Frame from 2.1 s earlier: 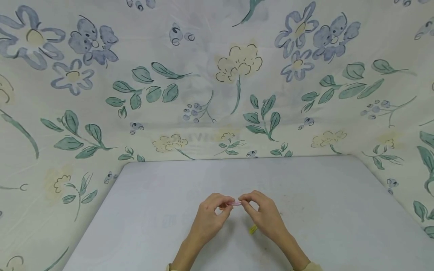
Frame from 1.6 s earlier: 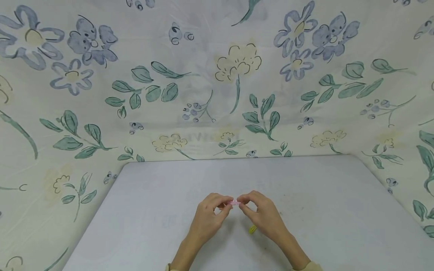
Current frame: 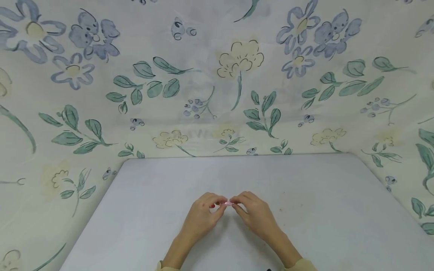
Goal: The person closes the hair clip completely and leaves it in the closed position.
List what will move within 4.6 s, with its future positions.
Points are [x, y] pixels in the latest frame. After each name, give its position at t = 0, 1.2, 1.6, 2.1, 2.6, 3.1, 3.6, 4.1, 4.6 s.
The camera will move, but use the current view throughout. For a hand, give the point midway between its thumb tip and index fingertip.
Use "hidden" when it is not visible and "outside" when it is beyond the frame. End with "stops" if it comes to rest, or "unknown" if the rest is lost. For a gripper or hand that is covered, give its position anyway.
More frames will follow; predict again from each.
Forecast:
pink hair clip: [229, 203] [208, 210] stops
left hand: [215, 203] [197, 209] [195, 211] [196, 211] [195, 212] [195, 212] [195, 212] [194, 210] [196, 207]
right hand: [220, 203] [200, 207] [199, 209] [199, 210] [200, 211] [201, 211] [201, 211] [202, 209] [210, 205]

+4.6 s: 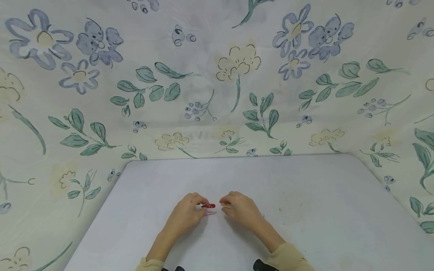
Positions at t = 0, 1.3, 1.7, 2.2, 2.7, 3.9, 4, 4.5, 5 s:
left hand: [197, 207] [207, 202] [215, 200] [231, 200] [238, 204] stops
right hand: [211, 205] [239, 195] [245, 199] [248, 202] [248, 205] stops

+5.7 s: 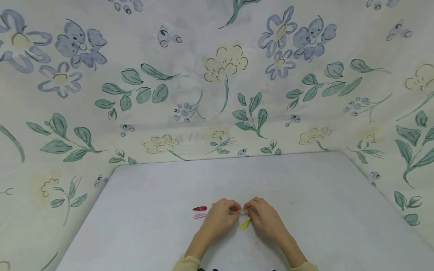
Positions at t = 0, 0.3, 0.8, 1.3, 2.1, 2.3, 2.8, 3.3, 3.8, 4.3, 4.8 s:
cream white hair clip: [242, 212] [239, 211] [231, 207] [229, 200] [231, 200] [231, 200] [231, 199] [231, 200] [229, 198] [227, 196] [222, 198]
left hand: [227, 210] [224, 209] [217, 207] [215, 201] [215, 201] [215, 201] [215, 200] [216, 201] [215, 199] [212, 197] [209, 198]
right hand: [235, 209] [231, 207] [225, 204] [222, 199] [223, 200] [223, 200] [223, 198] [223, 198] [221, 198] [218, 197] [215, 199]

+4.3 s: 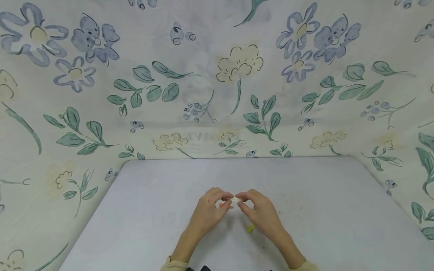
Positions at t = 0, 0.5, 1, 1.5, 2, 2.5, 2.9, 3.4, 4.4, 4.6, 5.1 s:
cream white hair clip: [235, 199] [231, 200] [227, 203] [226, 209] [226, 210] stops
left hand: [220, 199] [217, 199] [213, 203] [213, 208] [213, 209] [213, 209] [212, 208] [212, 206] [214, 202] [218, 202] [223, 205]
right hand: [227, 199] [223, 200] [219, 203] [218, 208] [218, 209] [218, 210] [218, 210] [219, 209] [230, 202] [232, 202] [240, 201]

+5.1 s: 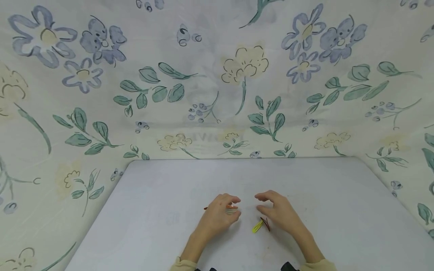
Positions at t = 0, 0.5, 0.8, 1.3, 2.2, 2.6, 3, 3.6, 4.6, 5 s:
dark brown hair clip: [266, 224] [266, 224] [266, 224] [266, 224] [265, 224] [266, 223] [265, 220] [259, 212] [243, 195] [242, 194]
left hand: [228, 205] [234, 205] [240, 205] [248, 210] [248, 219] [248, 218] [248, 217] [242, 210] [228, 195] [226, 194]
right hand: [244, 201] [254, 208] [258, 215] [256, 223] [257, 229] [258, 226] [258, 222] [252, 212] [237, 194] [235, 193]

